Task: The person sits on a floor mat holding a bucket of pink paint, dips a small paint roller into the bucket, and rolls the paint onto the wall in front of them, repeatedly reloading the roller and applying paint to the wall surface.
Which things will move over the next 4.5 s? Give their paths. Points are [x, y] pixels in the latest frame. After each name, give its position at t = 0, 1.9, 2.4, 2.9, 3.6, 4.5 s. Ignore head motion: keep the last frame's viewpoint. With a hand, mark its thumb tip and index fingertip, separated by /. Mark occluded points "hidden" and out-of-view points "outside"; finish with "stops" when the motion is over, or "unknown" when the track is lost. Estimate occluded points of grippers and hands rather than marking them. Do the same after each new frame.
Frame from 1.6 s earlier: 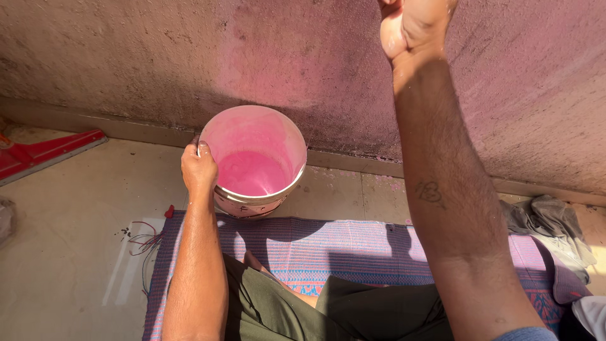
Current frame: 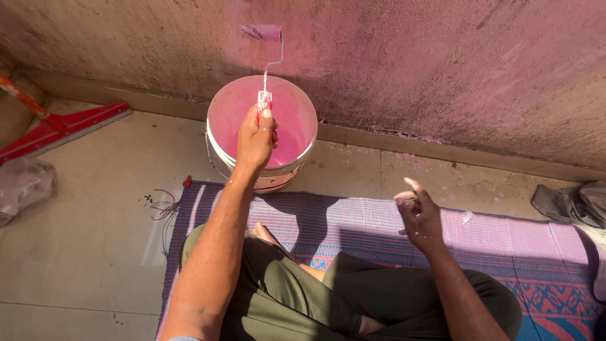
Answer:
small paint roller with red handle: [267, 72] outside hidden hidden [204, 57] [202, 63]
left hand: [270, 110]/[274, 116] [246, 33]/[235, 38] unknown
right hand: [398, 202]/[408, 182] [385, 196]/[390, 182] [384, 198]/[390, 185] stops

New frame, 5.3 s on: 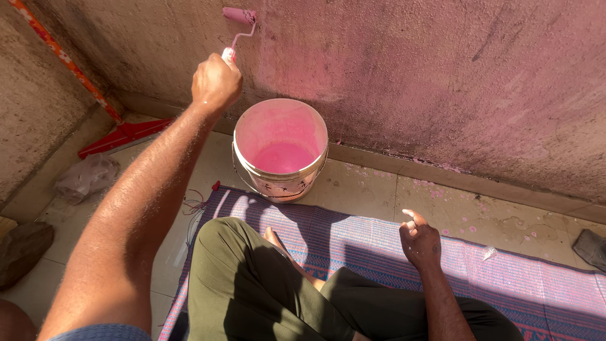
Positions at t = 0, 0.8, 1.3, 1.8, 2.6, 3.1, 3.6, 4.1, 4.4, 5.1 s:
small paint roller with red handle: [238, 36] hidden hidden hidden [270, 75] [244, 36] [226, 98] [268, 93] [231, 102] [252, 88]
left hand: [230, 61]/[222, 71] [236, 8]/[234, 17] unknown
right hand: [403, 225]/[406, 212] [404, 228]/[408, 215] [400, 230]/[404, 215] [398, 230]/[402, 216] [403, 228]/[407, 214] [404, 229]/[409, 215] [409, 240]/[415, 225] [415, 245]/[419, 232] stops

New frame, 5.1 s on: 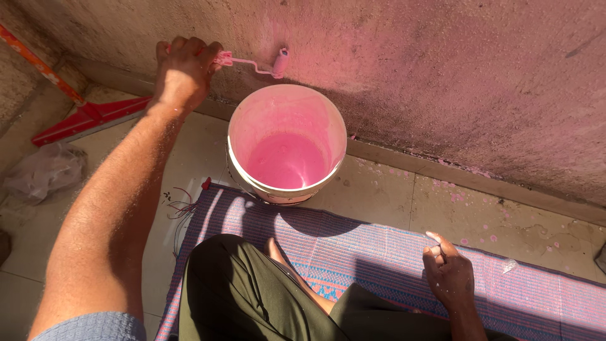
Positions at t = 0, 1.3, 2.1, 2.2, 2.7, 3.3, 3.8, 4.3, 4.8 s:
small paint roller with red handle: [247, 62] [432, 32] [400, 2] outside hidden hidden outside [451, 32] [419, 65]
left hand: [218, 66]/[218, 52] [391, 70]/[375, 74] [366, 33]/[344, 26] [343, 30]/[322, 22] outside outside [473, 34]/[444, 38] outside outside
right hand: [427, 251]/[432, 236] [416, 237]/[420, 221] [409, 234]/[413, 218] [409, 234]/[413, 218] [410, 235]/[414, 220] [403, 230]/[408, 216] stops

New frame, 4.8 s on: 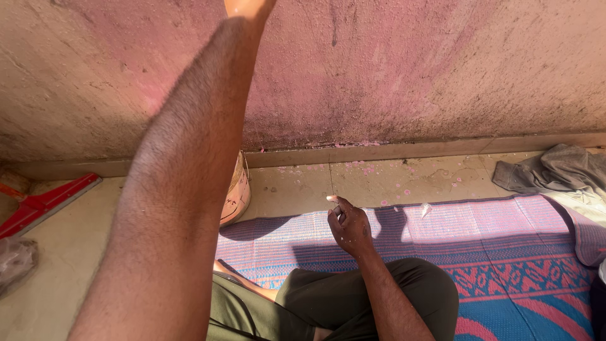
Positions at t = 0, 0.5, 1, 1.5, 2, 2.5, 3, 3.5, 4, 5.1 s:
small paint roller with red handle: [293, 84] [288, 109] [266, 157] [291, 160] [283, 159] [255, 164] [282, 162] [311, 163] [274, 161] [287, 155]
left hand: outside [294, 127]/[291, 138] [284, 161]/[293, 173] [312, 165]/[316, 173] [306, 162]/[309, 170] [275, 157]/[280, 168] [307, 167]/[311, 179] [335, 172]/[335, 183] [299, 168]/[300, 179] [309, 172]/[306, 178]

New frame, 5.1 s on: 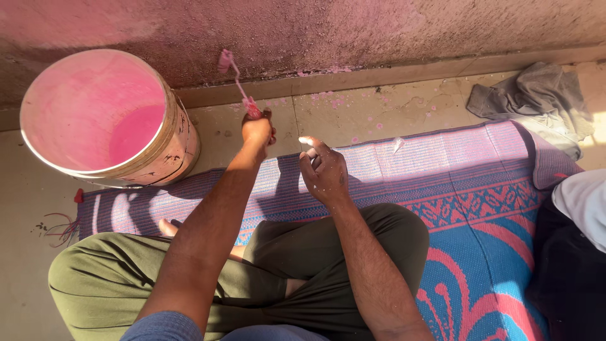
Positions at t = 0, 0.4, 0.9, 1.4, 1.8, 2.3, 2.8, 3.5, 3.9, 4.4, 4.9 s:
small paint roller with red handle: [239, 85] [235, 72] [195, 95] [154, 81] [185, 77] [227, 96] [202, 115] [201, 97] [201, 110] [202, 129] [202, 151]
white bucket of pink paint: [106, 118] [106, 118] [106, 118] [106, 118] [106, 118] [146, 110] [159, 116] [184, 132] [189, 133] [189, 132] [163, 119]
left hand: [268, 105]/[265, 113] [248, 123]/[242, 119] [225, 144]/[230, 123] [187, 121]/[189, 102] [176, 126]/[163, 107] [108, 134]/[108, 128] [124, 136]/[112, 108] [170, 139]/[145, 108] [176, 138]/[149, 106] [176, 136]/[150, 106] [131, 131]/[117, 111]
right hand: [302, 154]/[303, 138] [300, 152]/[300, 138] [298, 165]/[296, 153] [222, 110]/[213, 97] [204, 114]/[207, 100] [249, 145]/[251, 119] [236, 143]/[227, 115] [227, 119]/[218, 107] [242, 133]/[245, 133] [192, 164]/[182, 155] [222, 146]/[203, 137]

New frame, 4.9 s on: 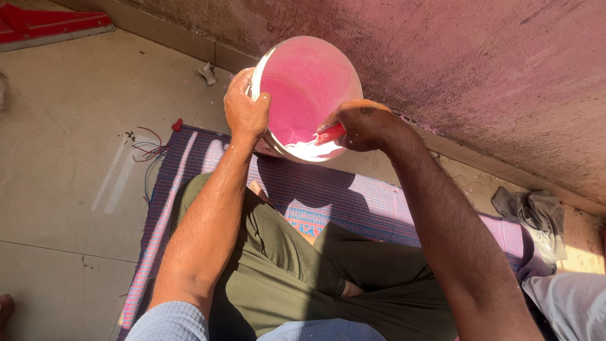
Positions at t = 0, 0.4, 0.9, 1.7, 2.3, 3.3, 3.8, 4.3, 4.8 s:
small paint roller with red handle: [317, 140] [299, 104] [270, 88] [267, 100] [271, 99] [260, 115] [254, 123] [279, 111] [270, 106]
white bucket of pink paint: [301, 99] [297, 96] [291, 93] [290, 94] [296, 94] [256, 83] [244, 104] [270, 112] [268, 102]
left hand: [263, 94]/[258, 72] [266, 77]/[258, 70] [249, 70]/[249, 69] [247, 71]/[248, 72] [256, 74]/[250, 70] [247, 91]/[244, 82] [193, 90]/[190, 71] [208, 67]/[208, 73] [198, 91]/[193, 67]
right hand: [340, 145]/[322, 129] [324, 122]/[323, 110] [280, 110]/[277, 111] [287, 129]/[292, 129] [288, 116]/[290, 112] [261, 114]/[258, 104] [278, 154]/[278, 137] [289, 146]/[300, 127] [288, 141]/[296, 122]

